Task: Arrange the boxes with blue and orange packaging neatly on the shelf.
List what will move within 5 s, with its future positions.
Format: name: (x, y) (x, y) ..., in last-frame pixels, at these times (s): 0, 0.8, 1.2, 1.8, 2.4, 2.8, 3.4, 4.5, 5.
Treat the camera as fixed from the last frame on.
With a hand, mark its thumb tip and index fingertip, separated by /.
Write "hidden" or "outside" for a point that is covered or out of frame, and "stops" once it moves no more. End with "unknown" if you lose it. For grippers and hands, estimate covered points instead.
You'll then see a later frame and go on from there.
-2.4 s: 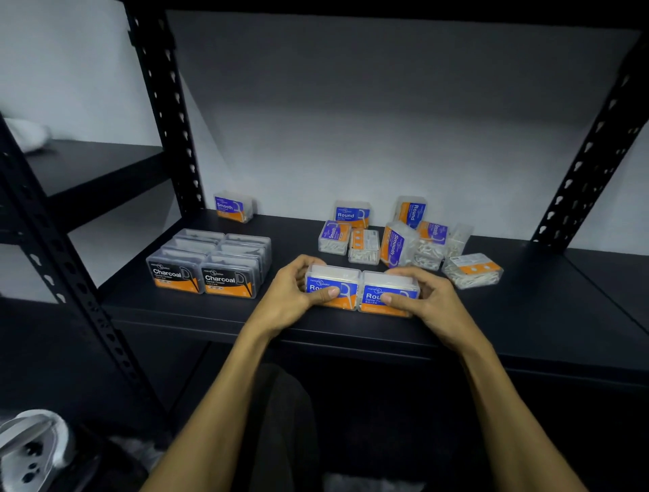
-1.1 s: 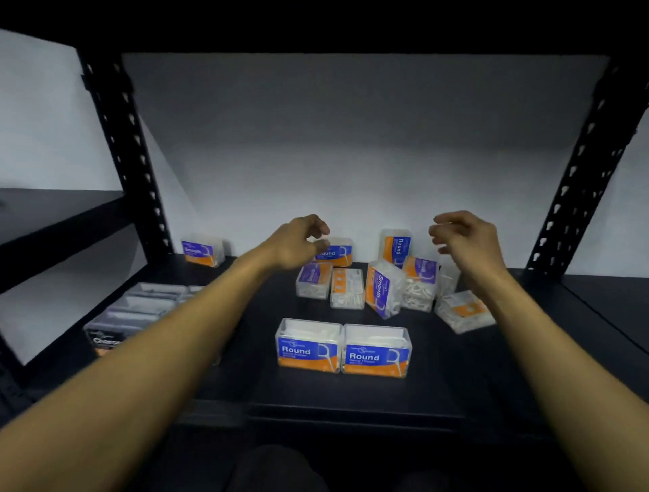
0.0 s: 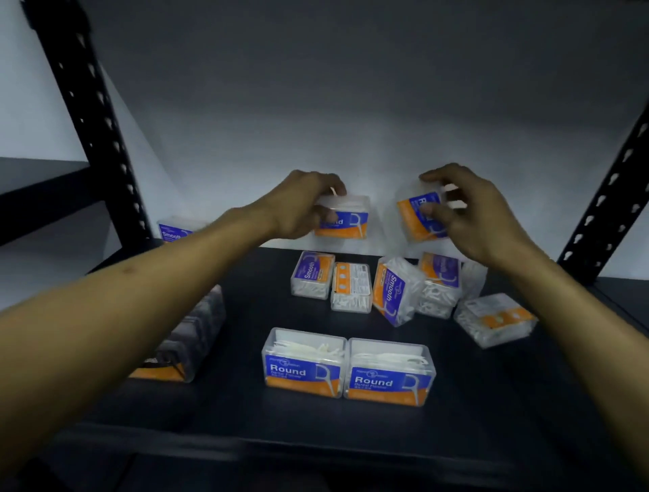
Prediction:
blue and orange Round floss box: (304, 364) (304, 364) (304, 364) (304, 364) (311, 367) (312, 366) (312, 365) (318, 367) (306, 370)
blue and orange Round floss box: (343, 218) (324, 308) (321, 312) (316, 321) (318, 323) (319, 322) (320, 323) (323, 320) (311, 323)
blue and orange Round floss box: (424, 215) (444, 337) (435, 335) (405, 331) (385, 331) stops
left hand: (330, 216)/(341, 192) (316, 312)/(325, 283) (308, 297)/(323, 290) (330, 313)/(323, 313) (324, 315)/(308, 306) (324, 311)/(311, 312) (317, 307)/(312, 310) (314, 308)/(311, 295) (320, 275)/(323, 268)
right hand: (426, 201)/(423, 178) (426, 324)/(419, 293) (437, 313)/(425, 301) (412, 316)/(395, 303) (371, 383)/(368, 314) (371, 389)/(375, 318) (368, 395)/(381, 323) (376, 376)/(382, 307) (453, 302)/(450, 294)

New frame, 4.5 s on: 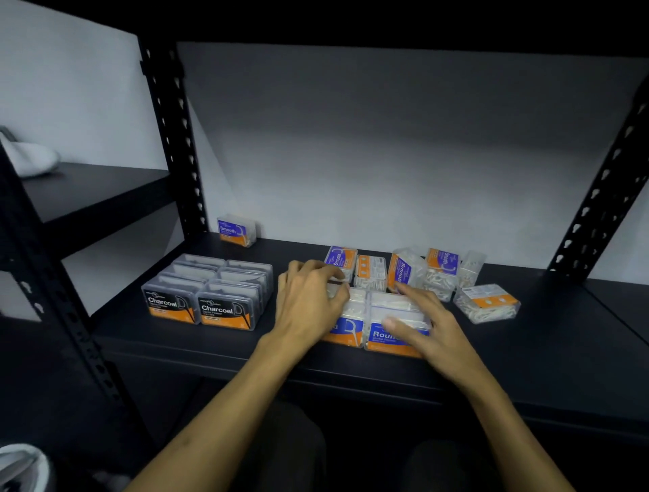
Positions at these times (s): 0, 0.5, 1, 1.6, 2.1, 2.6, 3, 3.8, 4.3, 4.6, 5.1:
purple and orange Smooth floss box: (370, 272) (370, 272) (373, 264) (373, 253) (378, 256) (366, 248) stops
purple and orange Smooth floss box: (406, 271) (406, 271) (417, 271) (410, 274) (410, 274) (389, 267) (391, 251) stops
purple and orange Smooth floss box: (441, 265) (441, 265) (441, 265) (441, 265) (459, 265) (448, 292) (440, 301) stops
purple and orange Smooth floss box: (438, 288) (438, 288) (438, 288) (438, 288) (438, 288) (438, 288) (446, 278) (438, 262) (434, 262) stops
blue and orange Round floss box: (487, 302) (487, 302) (487, 302) (487, 302) (487, 302) (487, 302) (487, 302) (519, 294) (541, 279) (547, 277) (536, 286)
left hand: (344, 281)/(341, 274) (348, 260)/(350, 255) (371, 271)/(382, 248) (364, 233)/(379, 229) (367, 238)/(383, 237) (416, 257)/(408, 241) (468, 272)/(443, 259) (437, 271)/(444, 247) (446, 245)/(449, 240) (446, 256)/(451, 246) (504, 265)/(477, 249)
right hand: (388, 323)/(394, 283) (449, 283)/(447, 277) (421, 266)/(433, 252) (426, 261)/(436, 237) (451, 295)/(459, 269) (459, 318)/(454, 296) (478, 269)/(492, 259) (475, 294)/(510, 279) (531, 273)/(519, 266) (527, 277)/(541, 276) (509, 295)/(532, 286)

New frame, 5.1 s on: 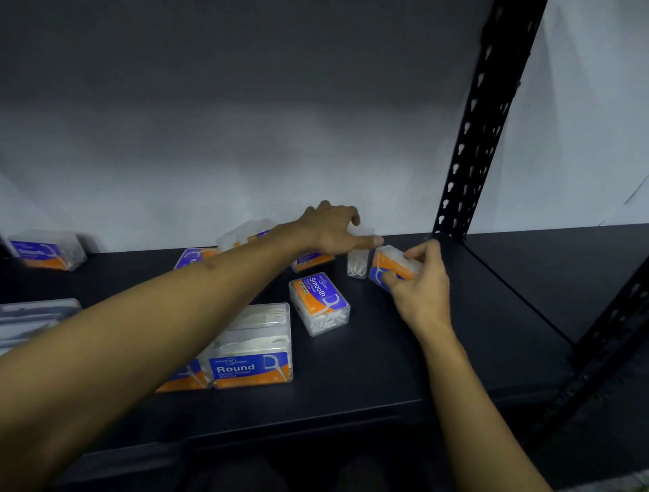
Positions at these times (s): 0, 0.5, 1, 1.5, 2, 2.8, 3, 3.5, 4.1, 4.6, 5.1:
blue and orange Round floss box: (358, 258) (360, 250) (349, 217) (209, 286) (191, 294) (178, 296) (168, 297) (160, 304) (176, 304) (181, 305) (185, 306)
blue and orange Round floss box: (396, 269) (412, 264) (403, 262) (336, 341) (314, 309) (288, 255) (266, 266) (229, 298) (222, 301) (231, 301) (228, 303)
left hand: (380, 240)/(357, 225) (352, 250)/(362, 228) (353, 214)/(358, 183) (218, 279)/(232, 256) (212, 274)/(221, 259) (193, 282)/(207, 268) (183, 285)/(199, 272) (148, 294)/(191, 280) (170, 293)/(199, 289) (189, 286)/(197, 282) (179, 289)/(192, 283)
right hand: (388, 272)/(409, 259) (398, 279)/(417, 246) (399, 269)/(427, 242) (362, 348)/(351, 305) (331, 312)/(322, 267) (314, 252)/(318, 208) (294, 268)/(313, 239) (267, 298)/(250, 276) (222, 308)/(234, 289) (225, 302)/(239, 282) (222, 295)/(236, 290)

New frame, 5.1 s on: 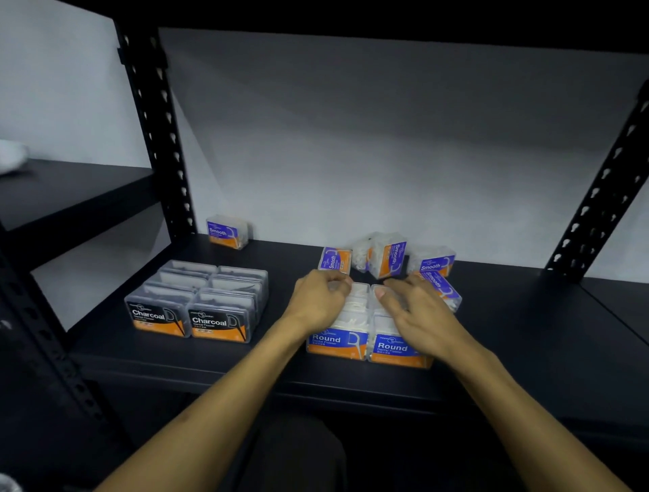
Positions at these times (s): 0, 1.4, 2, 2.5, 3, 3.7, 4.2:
purple and orange Smooth floss box: (335, 261) (335, 261) (340, 260) (339, 241) (462, 274) (510, 331) (518, 343)
purple and orange Smooth floss box: (442, 290) (442, 290) (440, 288) (453, 287) (536, 320) (584, 346) (604, 360)
blue and orange Round floss box: (384, 295) (398, 295) stops
left hand: (346, 277)/(348, 275) (342, 256)/(346, 259) (346, 263)/(327, 265) (338, 249)/(328, 228) (456, 280)/(462, 241) (523, 332)/(519, 306) (536, 352)/(505, 321)
right hand: (380, 288)/(381, 287) (431, 246)/(403, 264) (441, 292)/(448, 289) (456, 289)/(458, 280) (536, 327)/(537, 304) (575, 340)/(571, 318) (596, 353)/(591, 329)

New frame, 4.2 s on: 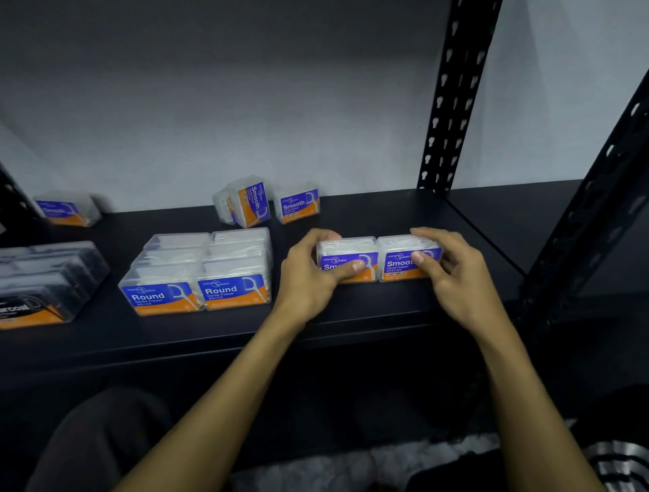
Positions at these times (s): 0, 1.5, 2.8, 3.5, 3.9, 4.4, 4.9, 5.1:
purple and orange Smooth floss box: (348, 260) (353, 269) (351, 271) (351, 271) (351, 271) (351, 271) (353, 272) (356, 273)
purple and orange Smooth floss box: (249, 202) (249, 202) (258, 191) (324, 216) (342, 235) (353, 239) (356, 243) (357, 243)
purple and orange Smooth floss box: (297, 203) (297, 203) (301, 207) (379, 216) (409, 229) (413, 231) (408, 235) (407, 236)
left hand: (362, 264)/(339, 241) (360, 247)/(332, 227) (251, 186)/(261, 163) (316, 218)/(326, 187) (346, 220)/(351, 213) (362, 226)/(369, 228) (370, 240)/(367, 232) (371, 237)/(366, 230)
right hand: (416, 253)/(413, 232) (433, 253)/(438, 225) (298, 208)/(303, 184) (380, 216)/(377, 200) (420, 214)/(406, 211) (433, 212)/(420, 213) (427, 216)/(410, 221) (410, 228)/(409, 227)

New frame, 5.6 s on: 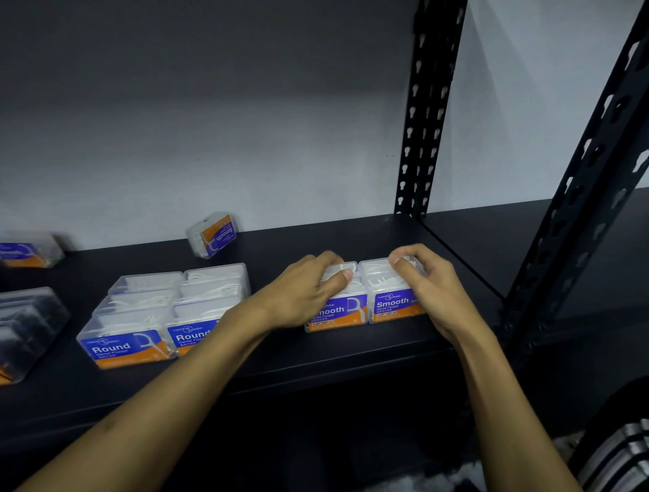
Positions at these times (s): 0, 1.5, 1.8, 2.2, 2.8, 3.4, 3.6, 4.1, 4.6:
purple and orange Smooth floss box: (212, 234) (212, 234) (212, 234) (208, 235) (226, 244) (302, 204) (343, 201) (386, 238) (377, 252)
purple and orange Smooth floss box: (28, 251) (28, 251) (28, 251) (18, 249) (102, 256) (239, 253) (264, 250) (300, 254) (322, 260)
left hand: (348, 271)/(346, 261) (219, 203)/(218, 205) (30, 220)/(44, 220) outside/(13, 218) (102, 258)/(107, 235) (245, 259)/(243, 241) (273, 253)/(269, 237) (313, 231)/(304, 241) (336, 245)/(335, 252)
right hand: (392, 258)/(390, 256) (352, 225)/(358, 202) (234, 223)/(229, 200) (231, 234)/(197, 215) (218, 255)/(214, 228) (301, 212)/(301, 185) (341, 209)/(359, 186) (393, 235)/(388, 218) (383, 238)/(367, 242)

